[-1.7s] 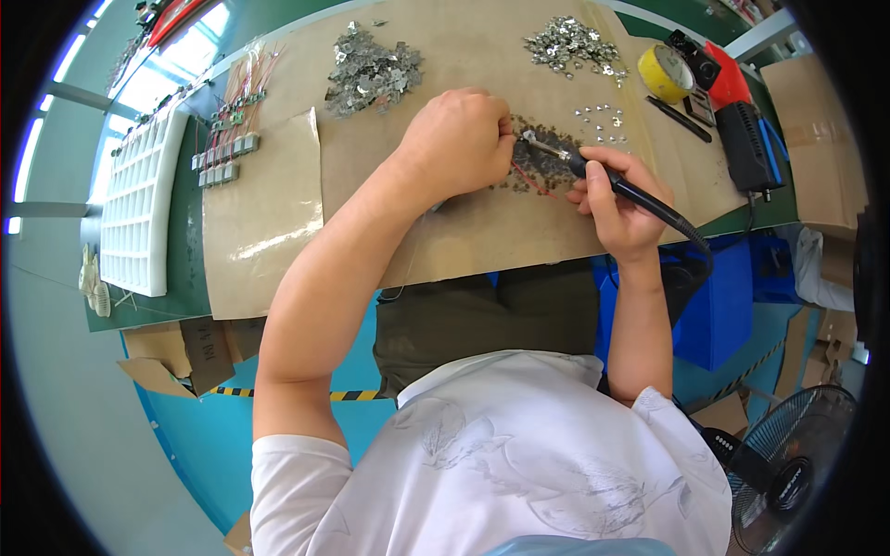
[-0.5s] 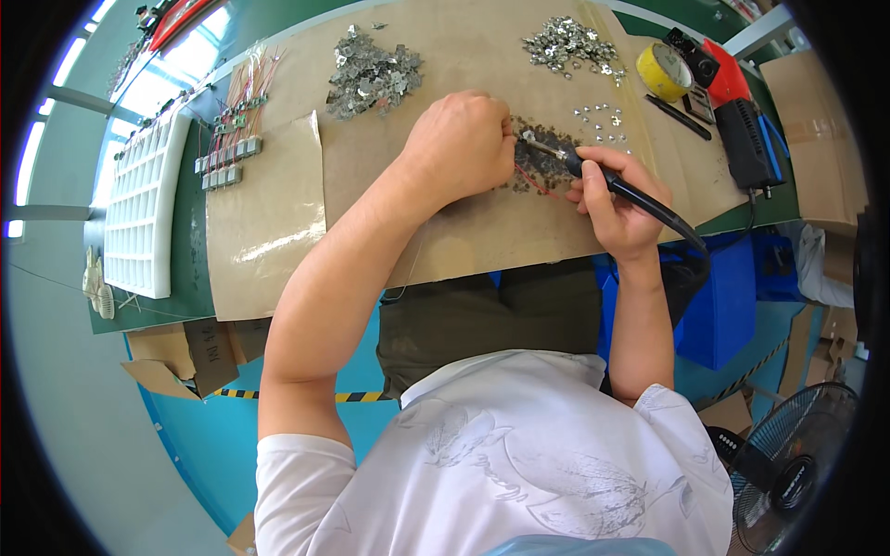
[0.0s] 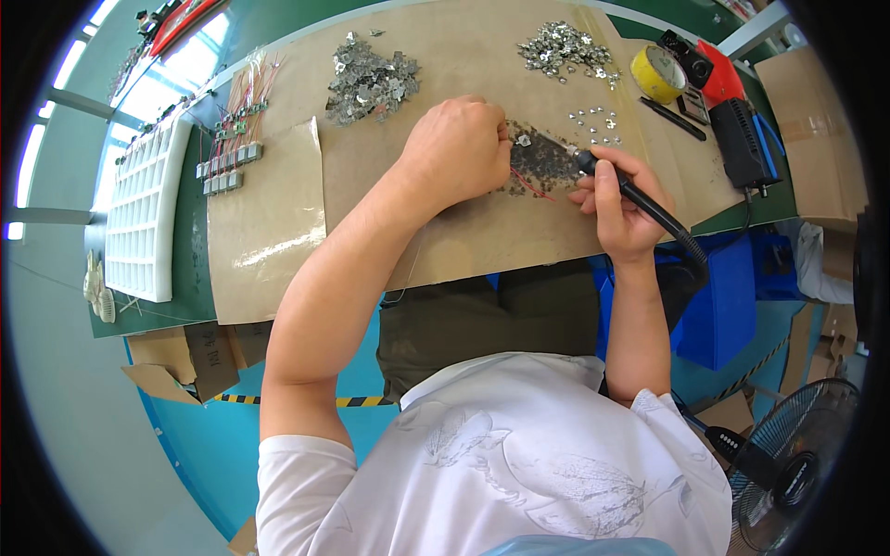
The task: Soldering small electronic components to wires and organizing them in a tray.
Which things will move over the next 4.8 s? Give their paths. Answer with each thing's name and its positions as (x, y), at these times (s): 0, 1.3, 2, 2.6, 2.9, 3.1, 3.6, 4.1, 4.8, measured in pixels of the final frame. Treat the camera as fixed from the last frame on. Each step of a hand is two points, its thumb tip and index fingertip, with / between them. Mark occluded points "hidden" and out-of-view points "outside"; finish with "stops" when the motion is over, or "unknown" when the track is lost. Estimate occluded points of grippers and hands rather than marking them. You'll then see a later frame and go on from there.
black soldering iron: (612, 179) (585, 150) (576, 148) (639, 172) (627, 196) (623, 194) stops
small motor with wires and circuit board: (520, 179) hidden (482, 153) (520, 136) (532, 131) (537, 129) stops
thin solder wire: (412, 271) hidden hidden (429, 225) (412, 270) (415, 270) (420, 271) (416, 272) (411, 290)
left hand: (500, 144)/(491, 139) (506, 142)/(499, 141) (475, 127)/(467, 124) (514, 121)/(503, 118) (523, 148)/(515, 141) (522, 146)/(515, 145) (527, 149)/(519, 143) stops
right hand: (596, 166)/(594, 151) (571, 150)/(565, 128) (557, 148)/(552, 123) (625, 174)/(628, 145) (614, 182)/(611, 168) (611, 180)/(608, 169) stops

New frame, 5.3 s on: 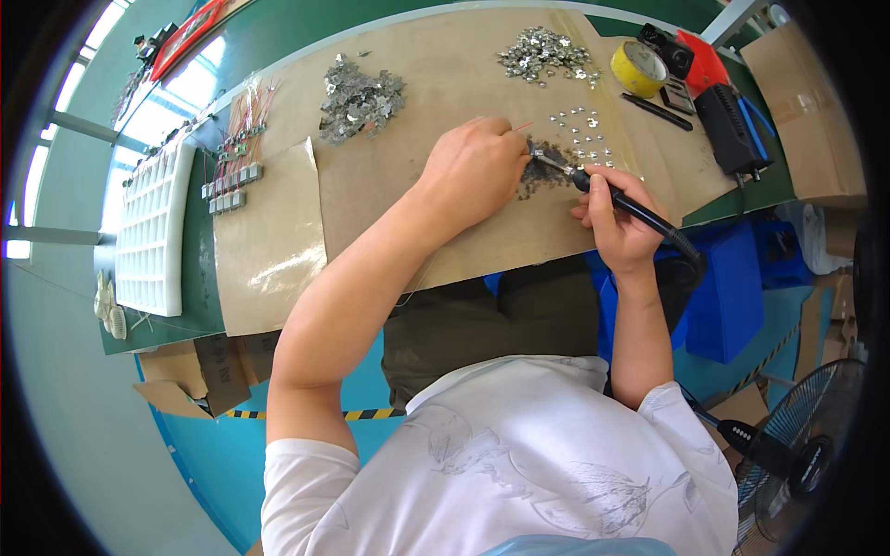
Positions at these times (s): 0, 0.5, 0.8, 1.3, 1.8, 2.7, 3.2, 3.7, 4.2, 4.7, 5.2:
black soldering iron: (605, 192) (620, 189) (617, 189) (622, 188) (613, 186) (609, 186) (611, 184) (606, 189) (647, 135) (560, 50) (439, 49)
small motor with wires and circuit board: (521, 131) (506, 131) (510, 136) (515, 145) (520, 154) (523, 153) (523, 155) (520, 157) hidden hidden hidden
left hand: (524, 158)/(518, 154) (500, 125)/(502, 116) (505, 133)/(509, 119) (516, 138)/(512, 134) (511, 156)/(505, 152) (514, 155)/(506, 151) (515, 155)/(506, 153) (513, 159)/(504, 157) (514, 160)/(505, 157) (512, 172)/(507, 163) (530, 171)/(527, 149)
right hand: (592, 179)/(588, 169) (609, 177)/(602, 165) (609, 177)/(601, 165) (613, 177)/(606, 164) (602, 174)/(597, 162) (599, 173)/(594, 162) (596, 173)/(593, 161) (594, 176)/(590, 165) (630, 131)/(633, 110) (542, 51)/(516, 37) (432, 79)/(405, 55)

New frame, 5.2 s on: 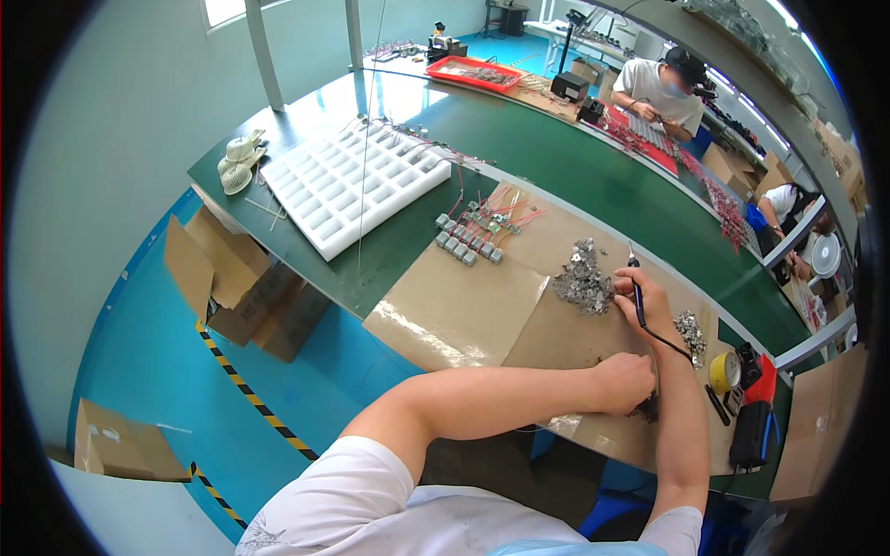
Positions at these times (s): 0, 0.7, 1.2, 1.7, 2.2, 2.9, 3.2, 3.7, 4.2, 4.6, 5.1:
black soldering iron: (637, 288) (653, 301) (678, 353) (672, 356) (671, 355) (680, 354) (685, 348) (693, 351) (686, 357) (688, 362) (686, 371)
small motor with wires and circuit board: hidden hidden hidden (610, 362) (610, 362) (610, 362) (610, 362) (624, 325) (376, 123) (363, 115) (378, 123)
thin solder wire: hidden hidden (511, 432) (553, 391) (541, 384) (546, 376) (508, 342) (446, 288) (393, 241) (379, 257) (352, 277)
small flat metal contact plate: (609, 288) (626, 307) (650, 349) (646, 342) (623, 319) stops
left hand: (625, 400)/(633, 386) (625, 401)/(626, 392) (632, 395)/(626, 388) (637, 351)/(642, 332) (616, 323)/(618, 309) (628, 328)/(615, 315) (603, 369)/(583, 349) (603, 321)/(594, 319) (362, 119)/(357, 118) (344, 120)/(341, 120) (390, 206)/(344, 204)
right hand: (617, 301)/(618, 273) (637, 306)/(637, 285) (659, 350)/(668, 330) (652, 348)/(663, 331) (656, 352)/(664, 332) (665, 353)/(671, 332) (669, 348)/(677, 329) (674, 346)/(683, 328) (670, 350)/(677, 334) (671, 357)/(677, 342) (669, 360)/(676, 344)

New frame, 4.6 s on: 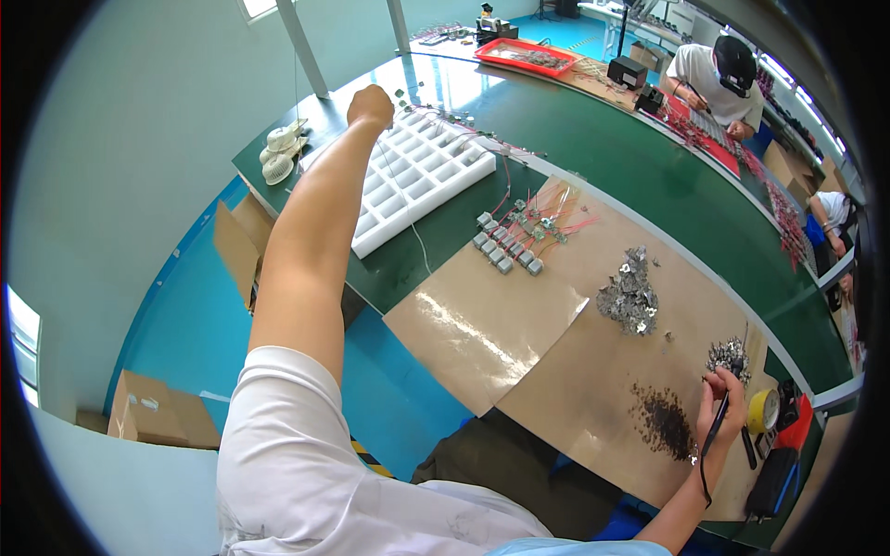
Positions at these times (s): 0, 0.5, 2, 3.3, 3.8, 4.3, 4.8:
black soldering iron: (727, 393) (724, 405) (699, 387) stops
small motor with wires and circuit board: (503, 199) (503, 199) (491, 196) (488, 202) (589, 417) (629, 445) (637, 443)
thin solder wire: (421, 247) (388, 271) hidden hidden hidden hidden hidden
left hand: (383, 107)/(381, 106) (429, 198)/(381, 195) (479, 194)/(463, 190) (463, 198)/(457, 192) (568, 398)/(584, 391) (585, 411)/(610, 408) (476, 420)/(498, 393)
right hand: (711, 385)/(720, 370) (708, 389)/(718, 373) (690, 389)/(692, 373) (688, 389)/(693, 370) (692, 390)/(696, 369) (694, 389)/(697, 370) (687, 390)/(696, 369)

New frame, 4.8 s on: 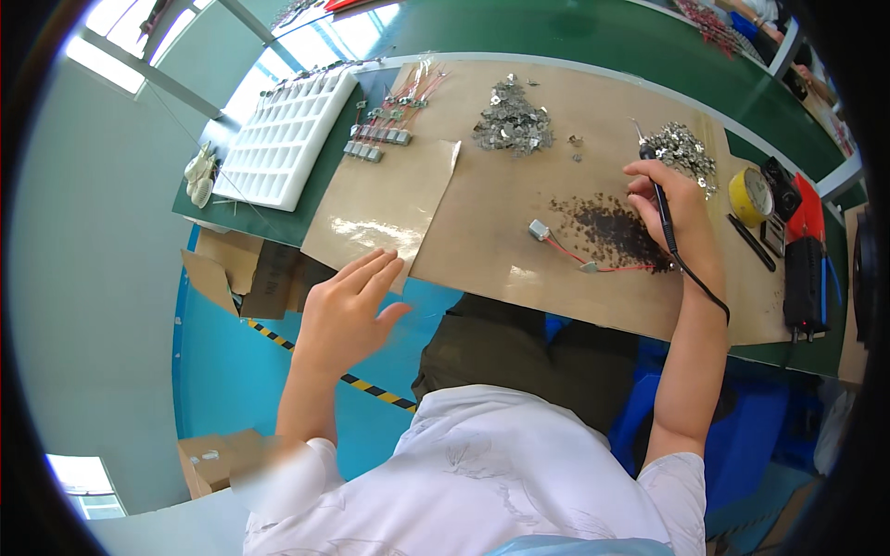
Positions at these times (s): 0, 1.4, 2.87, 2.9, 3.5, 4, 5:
black soldering iron: (658, 188) (661, 190) (664, 197) (665, 195) (655, 211) (647, 211) (674, 261)
thin solder wire: hidden hidden (520, 259) (519, 260) (524, 263) (613, 182) (521, 266)
left hand: (402, 300)/(402, 263) (411, 276)/(407, 254) (599, 158)/(591, 163) (598, 160)/(590, 165) (599, 178)/(591, 179) (597, 177)/(591, 178) (599, 192)/(595, 192)
right hand: (638, 198)/(633, 169) (642, 196)/(636, 171) (645, 200)/(640, 175) (648, 198)/(642, 173) (636, 214)/(640, 179) (638, 206)/(635, 182) (663, 248)/(664, 234)

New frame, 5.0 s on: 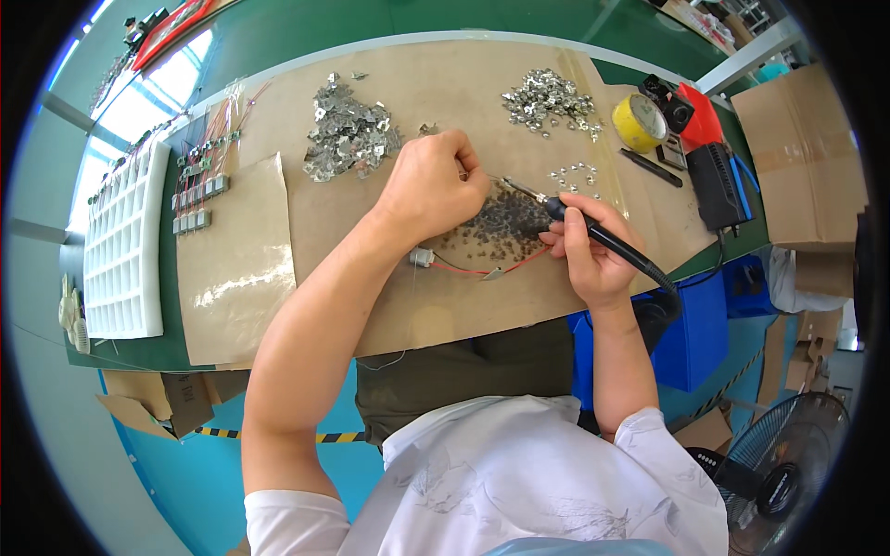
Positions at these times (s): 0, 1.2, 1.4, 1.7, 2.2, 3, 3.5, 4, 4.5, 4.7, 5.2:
black soldering iron: (583, 222) (576, 219) (580, 215) (578, 218) (575, 218) (603, 220) (551, 253) (586, 195) (582, 220) (580, 218) (591, 217)
thin solder wire: (414, 289) (412, 285) (415, 281) (413, 285) (415, 283) (418, 272) (423, 274) (418, 269) (418, 278) (416, 278) (422, 272)
left hand: (473, 174)/(467, 174) (473, 171)/(466, 169) (476, 169)/(469, 168) (475, 175)/(468, 173) (476, 175)/(469, 173) (478, 158)/(472, 160) (484, 159)/(474, 156) (477, 158)/(470, 156) (481, 171)/(473, 166) (480, 173)/(473, 170) (484, 167)/(475, 164)
right hand: (566, 212)/(562, 197) (562, 207)/(560, 194) (567, 204)/(562, 190) (569, 208)/(560, 193) (566, 205)/(561, 192) (573, 216)/(572, 191) (517, 265)/(519, 242) (573, 199)/(575, 162) (570, 209)/(562, 194) (567, 209)/(560, 194) (579, 209)/(574, 189)

